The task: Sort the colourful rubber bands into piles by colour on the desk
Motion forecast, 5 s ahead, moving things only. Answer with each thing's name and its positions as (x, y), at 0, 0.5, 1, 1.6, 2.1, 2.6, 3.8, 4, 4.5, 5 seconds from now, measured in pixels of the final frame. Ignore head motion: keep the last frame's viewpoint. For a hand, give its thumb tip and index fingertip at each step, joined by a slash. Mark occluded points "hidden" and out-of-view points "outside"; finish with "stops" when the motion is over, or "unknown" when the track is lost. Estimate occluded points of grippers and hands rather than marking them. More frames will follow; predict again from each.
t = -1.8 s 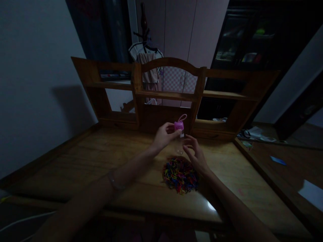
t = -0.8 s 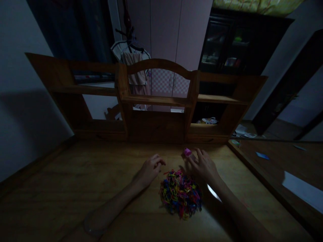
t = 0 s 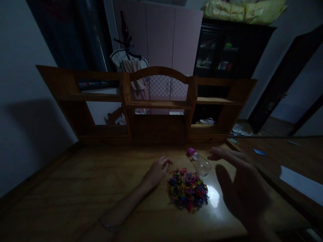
red rubber band: hidden hidden hidden hidden hidden hidden hidden hidden (173, 177) (158, 164)
left hand: (168, 163)/(172, 166) (168, 164)/(172, 166) (171, 167)/(176, 169) (175, 170)/(177, 170) (177, 175)/(178, 172) (175, 174)/(178, 171) (138, 149)/(139, 147) (166, 160)/(167, 159) (173, 177)/(172, 175) (158, 163)/(155, 163)

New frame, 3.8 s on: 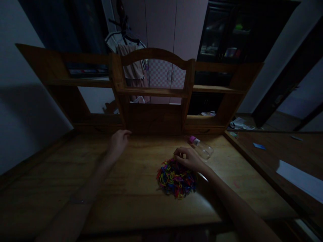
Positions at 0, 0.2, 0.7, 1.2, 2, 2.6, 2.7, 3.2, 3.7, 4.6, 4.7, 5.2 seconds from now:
red rubber band: hidden hidden (164, 165) (151, 152) (147, 151) (143, 150) stops
yellow rubber band: hidden hidden hidden hidden hidden hidden hidden (171, 157) hidden hidden hidden (109, 175)
left hand: (131, 137)/(133, 136) (158, 149)/(160, 147) (165, 165)/(164, 164) (151, 152)/(148, 152) (154, 151)/(153, 153) (118, 158)/(118, 157) (130, 155)/(130, 154) (174, 160)/(172, 155) (147, 166)/(144, 162) (175, 179)/(172, 180) (174, 178)/(172, 179) (170, 149)/(171, 152)
right hand: (176, 157)/(175, 158) (176, 156)/(175, 158) (177, 157)/(176, 158) (178, 157)/(176, 158) (177, 157)/(175, 158) (177, 157)/(175, 158) (176, 157)/(174, 158) (174, 158)/(172, 159) (175, 158)/(174, 161) (178, 168)/(176, 163) (178, 170)/(174, 164) (178, 165)/(176, 165)

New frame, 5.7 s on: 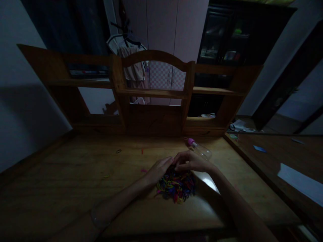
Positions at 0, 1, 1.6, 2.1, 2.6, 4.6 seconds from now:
left hand: (173, 157)/(179, 163) (176, 165)/(175, 165) (167, 153)/(171, 155) (172, 157)/(179, 160) (180, 162)/(187, 166) (169, 156)/(163, 166)
right hand: (177, 170)/(174, 164) (176, 160)/(177, 165) (175, 154)/(175, 157) (178, 150)/(179, 155) (181, 156)/(189, 165) (208, 192)/(205, 184)

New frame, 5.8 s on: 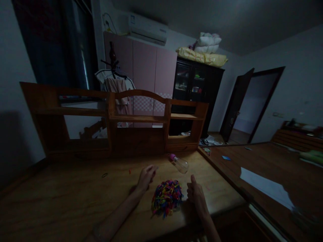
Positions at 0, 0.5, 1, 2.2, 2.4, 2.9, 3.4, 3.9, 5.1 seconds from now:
left hand: (157, 167)/(155, 173) (164, 181)/(165, 181) (170, 181)/(168, 183) (106, 173)/(104, 174) (129, 168)/(129, 168) (160, 183)/(159, 184) (160, 183)/(160, 187) (161, 184)/(161, 186) (144, 167)/(145, 168)
right hand: (191, 177)/(194, 191) (185, 181)/(191, 193) (183, 183)/(184, 195) (183, 183)/(185, 194) (183, 183)/(187, 194) (177, 197)/(180, 198) (171, 209)/(166, 207) (174, 200)/(172, 200) (167, 177)/(167, 168)

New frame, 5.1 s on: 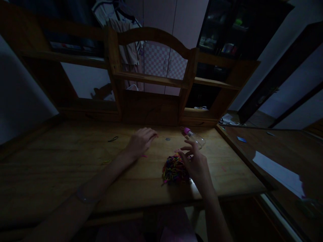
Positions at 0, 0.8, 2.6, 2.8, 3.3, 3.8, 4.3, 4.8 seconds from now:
red rubber band: hidden hidden hidden (134, 137) (141, 139) stops
right hand: (181, 153)/(183, 144) (178, 164)/(175, 165) (110, 152)/(105, 151) (130, 137)/(127, 138) (193, 162)/(190, 157) (180, 169)/(174, 163) (184, 164)/(183, 160) (179, 164)/(182, 161)

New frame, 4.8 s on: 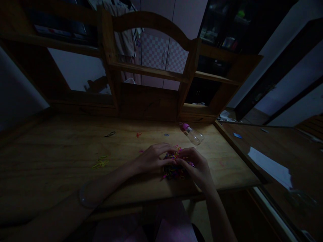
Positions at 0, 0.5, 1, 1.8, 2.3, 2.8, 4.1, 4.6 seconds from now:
bunch of pink rubber bands: hidden hidden (184, 157) (142, 149) (138, 158) stops
yellow rubber band: hidden (174, 158) (172, 154) (145, 121) (153, 134) (152, 137) (154, 131) (97, 158)
left hand: (174, 162)/(178, 153) (174, 159)/(174, 159) (171, 153)/(172, 153) (145, 121)/(146, 122) (154, 133)/(154, 135) (154, 139)/(153, 142) (154, 131)/(155, 130) (97, 158)/(97, 158)
right hand: (179, 160)/(181, 156) (176, 160)/(178, 159) (184, 156)/(182, 153) (146, 153)/(142, 148) (183, 143)/(181, 139) (180, 147)/(175, 148) (166, 132)/(166, 128) (199, 150)/(196, 148)

